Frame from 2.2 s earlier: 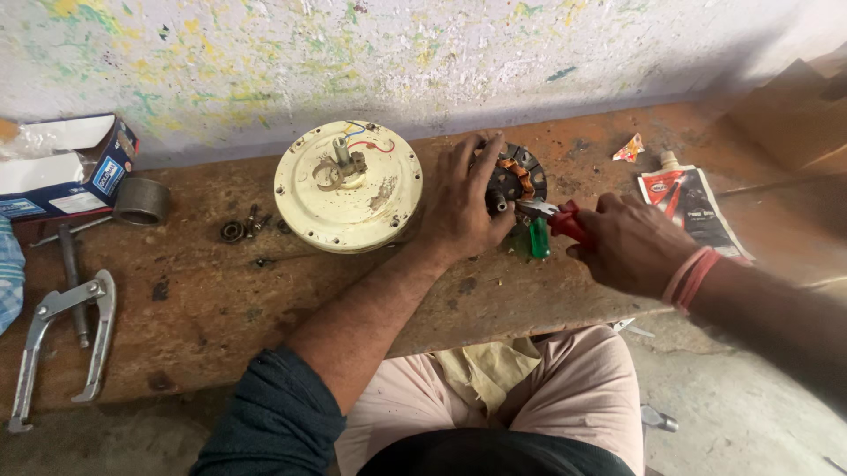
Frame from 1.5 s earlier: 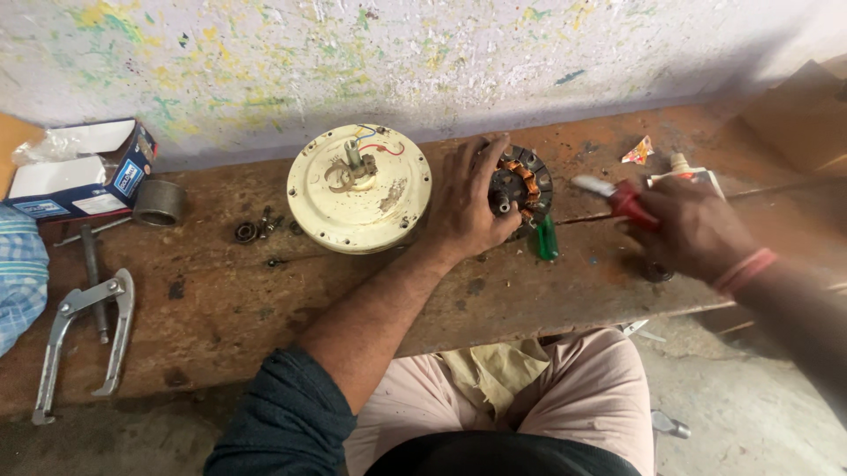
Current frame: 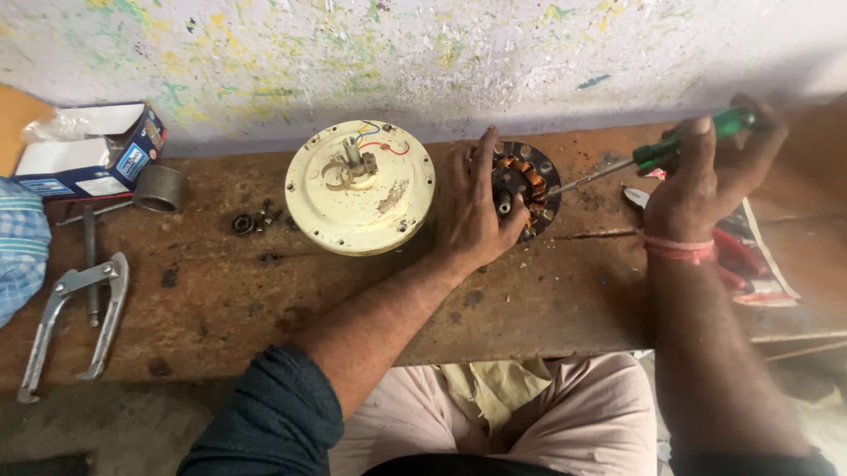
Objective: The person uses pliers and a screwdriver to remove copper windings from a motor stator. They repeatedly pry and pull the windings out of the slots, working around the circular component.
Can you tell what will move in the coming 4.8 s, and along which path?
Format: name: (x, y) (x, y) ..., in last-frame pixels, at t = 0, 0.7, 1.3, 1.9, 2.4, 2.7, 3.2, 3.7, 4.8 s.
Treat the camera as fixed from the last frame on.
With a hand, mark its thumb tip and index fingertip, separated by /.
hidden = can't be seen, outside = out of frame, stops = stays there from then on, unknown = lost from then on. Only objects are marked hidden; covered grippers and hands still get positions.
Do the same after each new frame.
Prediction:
green-handled screwdriver: (651, 156) (651, 161) (644, 163) (642, 163) (642, 162) (647, 173) (637, 162) (626, 161) (668, 158)
left hand: (515, 201)/(487, 129) (532, 198)/(491, 126) (534, 205)/(494, 132) stops
right hand: (704, 121)/(735, 106) (692, 128)/(747, 131) (678, 127)/(710, 133) (675, 136)/(717, 127) (680, 117)/(714, 112) (690, 145)/(737, 136) (671, 131)/(702, 129) (663, 125)/(669, 127) (734, 124)/(749, 116)

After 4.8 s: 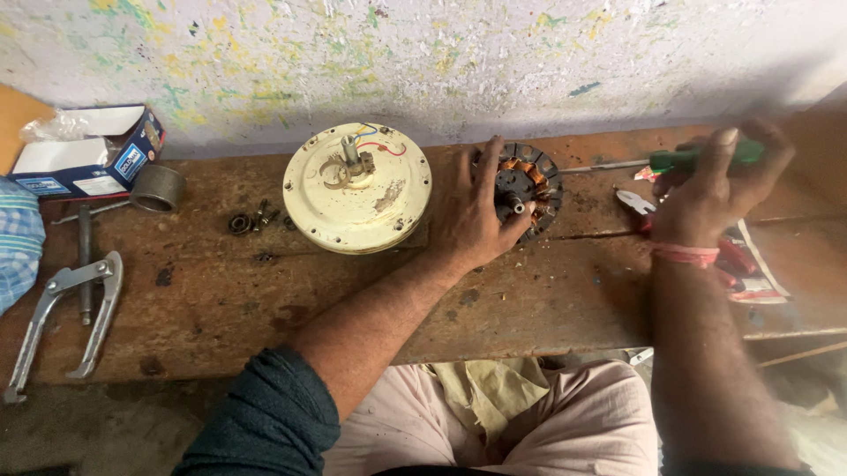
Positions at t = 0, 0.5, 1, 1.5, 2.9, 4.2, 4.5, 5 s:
red-handled pliers: (655, 222) (655, 222) (655, 222) (655, 222) (655, 222) (598, 222) (598, 219) (583, 218)
green-handled screwdriver: (662, 161) (593, 176) (649, 169) (642, 168) (577, 246) stops
left hand: (531, 209)/(491, 136) (530, 209)/(492, 137) (531, 211)/(491, 136) (530, 209)/(494, 135) (525, 206)/(492, 135) (521, 217)/(519, 147) stops
right hand: (724, 129)/(739, 122) (624, 145)/(644, 134) (703, 134)/(721, 126) (695, 131)/(714, 127) (564, 279)/(563, 254) (607, 247)/(617, 238) (608, 243)/(622, 239) (592, 243)/(608, 218)

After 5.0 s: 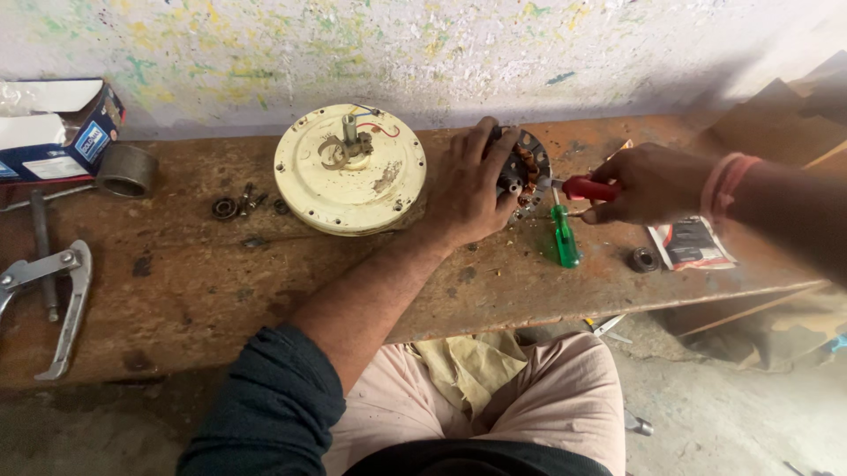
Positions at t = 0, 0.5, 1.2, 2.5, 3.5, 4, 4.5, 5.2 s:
red-handled pliers: (585, 189) (594, 198) (593, 199) (592, 194) (581, 205) (578, 209) (591, 199) (596, 201)
left hand: (520, 199)/(515, 129) (517, 199)/(505, 118) (518, 197)/(508, 118) (522, 202)/(511, 120) (525, 198)/(532, 131) (527, 192)/(535, 129) (525, 201)/(511, 123) (524, 199)/(514, 121)
right hand: (585, 216)/(595, 194) (601, 224)/(611, 195) (600, 224)/(617, 202) (607, 215)/(611, 202) (579, 237)/(594, 227) (580, 240)/(576, 209) (597, 230)/(590, 206) (598, 221)/(609, 204)

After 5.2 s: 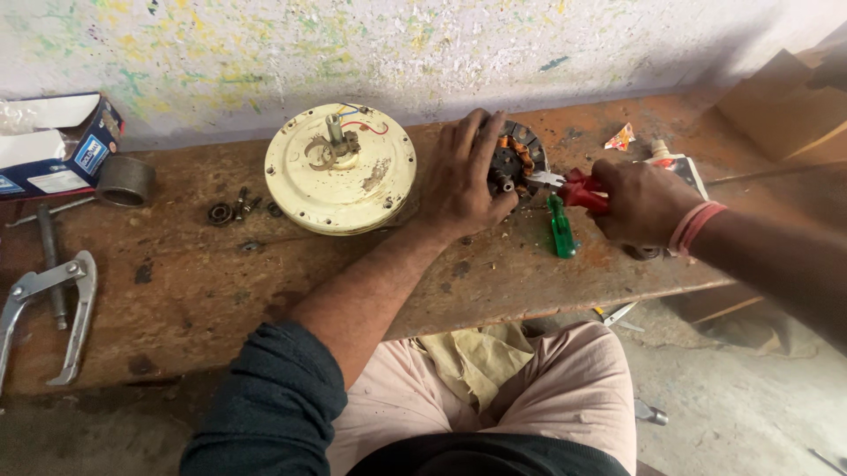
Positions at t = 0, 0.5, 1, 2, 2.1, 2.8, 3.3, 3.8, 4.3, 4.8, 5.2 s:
red-handled pliers: (580, 190) (575, 191) (561, 200) (575, 184) (575, 183) (625, 191) (654, 172) stops
green-handled screwdriver: (559, 214) (559, 214) (559, 214) (559, 214) (559, 214) (559, 214) (579, 185) (624, 76) (607, 93) (584, 113) (575, 148)
left hand: (511, 191)/(495, 113) (510, 192)/(490, 114) (516, 200)/(496, 120) (506, 184)/(499, 110) (504, 185)/(495, 109) (505, 183)/(491, 111) (501, 181)/(479, 104) (506, 177)/(465, 108) (515, 176)/(474, 104) (513, 176)/(471, 106) (510, 170)/(464, 104)
right hand: (588, 210)/(598, 192) (583, 216)/(594, 194) (570, 228)/(580, 211) (575, 205)/(578, 181) (576, 203)/(579, 178) (627, 205)/(620, 189) (589, 205)/(585, 186) (667, 35)/(698, 12) (645, 48)/(668, 37) (615, 82)/(628, 76) (612, 127)/(621, 122)

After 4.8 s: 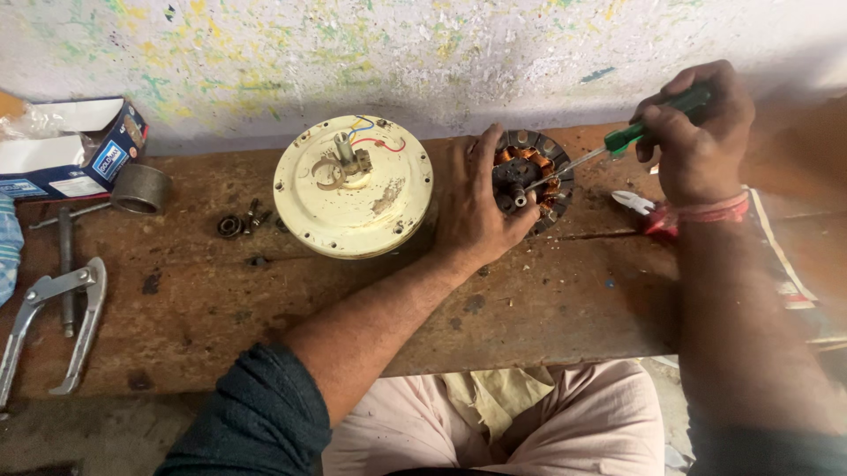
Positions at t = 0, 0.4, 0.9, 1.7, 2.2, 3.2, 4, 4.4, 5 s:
green-handled screwdriver: (619, 140) (605, 181) (647, 142) (714, 160) (602, 210) (559, 241) stops
left hand: (534, 205)/(492, 129) (532, 198)/(484, 126) (532, 201)/(488, 129) (528, 200)/(489, 130) (536, 190)/(521, 137) (545, 160)/(515, 124) (539, 157)/(506, 134) (515, 152)/(514, 120) (519, 153)/(521, 120)
right hand: (657, 109)/(673, 103) (648, 161)/(659, 157) (699, 112)/(713, 110) (761, 75)/(748, 72) (573, 168)/(589, 144) (566, 164)/(558, 143) (566, 166)/(557, 144) (548, 194)/(553, 167) (541, 207)/(548, 178)

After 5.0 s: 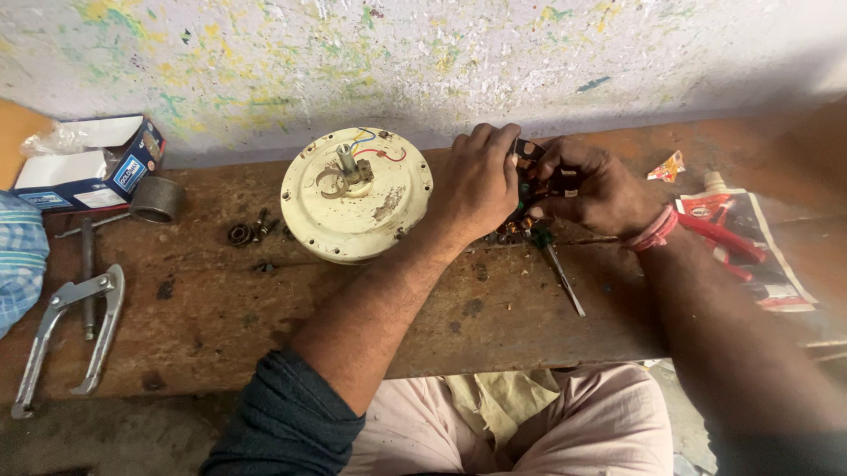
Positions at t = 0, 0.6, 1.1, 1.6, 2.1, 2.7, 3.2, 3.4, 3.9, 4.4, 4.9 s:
left hand: (513, 164)/(514, 132) (510, 165)/(511, 128) (531, 229)/(511, 126) (517, 217)/(514, 131) (520, 223)/(522, 135) (520, 223)/(528, 136) (523, 224)/(530, 137) (522, 223)/(528, 136) (528, 218)/(526, 125) (525, 211)/(489, 129) (516, 221)/(527, 137)
right hand: (534, 215)/(540, 187) (580, 154)/(578, 135) (555, 179)/(548, 160) (550, 185)/(532, 167) (546, 180)/(551, 177) (552, 189)/(550, 174) (550, 189)/(548, 172) (545, 192)/(548, 175) (554, 179)/(557, 167) (599, 152)/(616, 153) (547, 258)/(542, 209)

